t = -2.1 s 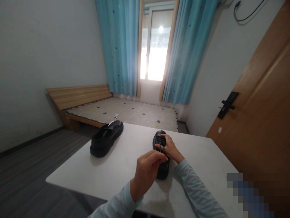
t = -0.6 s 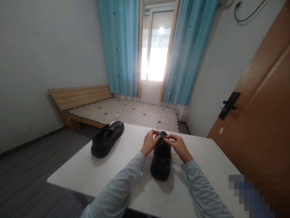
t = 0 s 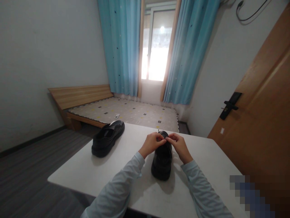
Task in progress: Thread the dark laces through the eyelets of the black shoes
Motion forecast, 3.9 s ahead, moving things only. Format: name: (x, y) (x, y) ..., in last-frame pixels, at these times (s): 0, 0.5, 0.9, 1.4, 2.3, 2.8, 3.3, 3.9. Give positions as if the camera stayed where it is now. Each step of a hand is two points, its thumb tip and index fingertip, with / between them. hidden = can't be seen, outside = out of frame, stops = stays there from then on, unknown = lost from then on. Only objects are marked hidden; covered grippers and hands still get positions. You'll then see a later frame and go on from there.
left hand: (165, 140)/(164, 141) (164, 134)/(166, 133) (165, 135)/(167, 134) (165, 138)/(164, 138) (165, 143)/(164, 142) (166, 141)/(165, 140) (163, 137)/(163, 139) (158, 130)/(159, 134)
right hand: (166, 138)/(167, 138) (165, 140)/(162, 138) (161, 142)/(161, 143) (165, 138)/(165, 137) (166, 137)/(168, 137) (168, 136)/(169, 137) (171, 134)/(171, 136) (175, 133)/(175, 135)

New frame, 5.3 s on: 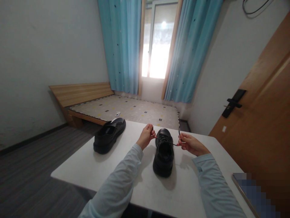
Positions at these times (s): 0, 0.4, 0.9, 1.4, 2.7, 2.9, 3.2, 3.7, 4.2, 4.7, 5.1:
left hand: (154, 123)/(152, 129) (162, 129)/(160, 134) (162, 140)/(162, 138) (162, 139)/(162, 137) (161, 136)/(164, 138) (161, 137)/(163, 137) (162, 135)/(164, 136) (165, 136)/(165, 135) (167, 139)/(166, 137) stops
right hand: (179, 135)/(181, 139) (174, 134)/(176, 137) (168, 142)/(172, 142) (171, 144)/(173, 147) (170, 138)/(165, 135) (170, 139)/(165, 135) (168, 138)/(164, 135) (167, 139)/(164, 135) (167, 139)/(164, 135) (169, 139)/(168, 139) (169, 140)/(171, 141)

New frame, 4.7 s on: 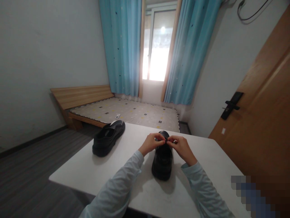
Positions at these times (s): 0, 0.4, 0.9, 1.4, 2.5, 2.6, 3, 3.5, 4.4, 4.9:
black leather shoe: (162, 157) (162, 157) (162, 157) (162, 157) (162, 157) (162, 157) (162, 157) (161, 155) (185, 147) (197, 146)
dark shoelace: (166, 141) (166, 141) (165, 141) (164, 143) (164, 143) (202, 138) stops
left hand: (165, 142)/(165, 141) (163, 141)/(164, 141) (160, 141)/(160, 141) (158, 143)/(158, 142) (158, 141)/(157, 142) (157, 137)/(156, 139) (155, 135)/(154, 136) (155, 138)/(155, 139) stops
right hand: (167, 142)/(166, 142) (167, 143)/(169, 144) (170, 144)/(172, 146) (172, 146)/(173, 147) (171, 146)/(173, 148) (172, 142)/(173, 144) (162, 143)/(162, 143) (160, 166)/(159, 163) (189, 148)/(187, 145) (204, 150)/(200, 145)

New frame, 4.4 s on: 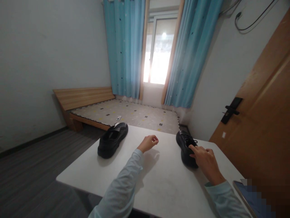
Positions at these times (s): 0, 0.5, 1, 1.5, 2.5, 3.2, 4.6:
black leather shoe: (188, 150) (199, 149) (202, 150) (206, 150) stops
black leather shoe without laces: (113, 140) (113, 140) (113, 140) (113, 140) (115, 139) (140, 143) (165, 158)
left hand: (157, 142)/(158, 142) (158, 142)/(158, 143) (156, 144)/(157, 144) (153, 140)/(153, 140) (120, 140)/(120, 139) (147, 145)/(149, 145) (181, 165)/(178, 157)
right hand: (192, 151)/(189, 148) (206, 153)/(202, 148) (208, 153)/(206, 149) (186, 149)/(184, 147) (174, 154)/(171, 153) (175, 154)/(172, 153) (177, 152)/(176, 147)

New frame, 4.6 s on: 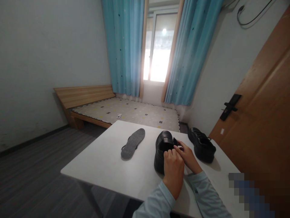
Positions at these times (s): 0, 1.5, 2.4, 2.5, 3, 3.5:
black leather shoe without laces: (164, 152) (165, 152) (166, 160) (169, 162) (159, 157) (159, 156)
gray insole: (133, 144) (141, 135) (158, 146) (162, 149) (170, 170) (170, 175)
left hand: (178, 157)/(175, 150) (142, 134)/(144, 126) (167, 124)/(173, 126) (170, 123)/(175, 125) (169, 134)/(173, 134) (169, 144)/(170, 146)
right hand: (175, 146)/(174, 141) (175, 145)/(176, 140) (171, 144)/(167, 137) (170, 142)/(167, 140) (174, 141)/(169, 141) (172, 139)/(168, 138)

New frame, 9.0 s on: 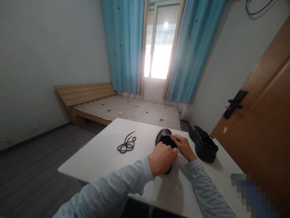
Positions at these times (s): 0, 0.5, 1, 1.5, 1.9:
black leather shoe without laces: (166, 147) (165, 151) (165, 152) (165, 154) (165, 156)
left hand: (172, 161)/(172, 156) (171, 169)/(167, 156) (169, 168)/(163, 161) (172, 175)/(165, 164) (164, 135)/(164, 139)
right hand: (170, 137)/(167, 136) (171, 137)/(167, 136) (170, 138)/(167, 137) (174, 145)/(167, 141) (175, 145)/(167, 142)

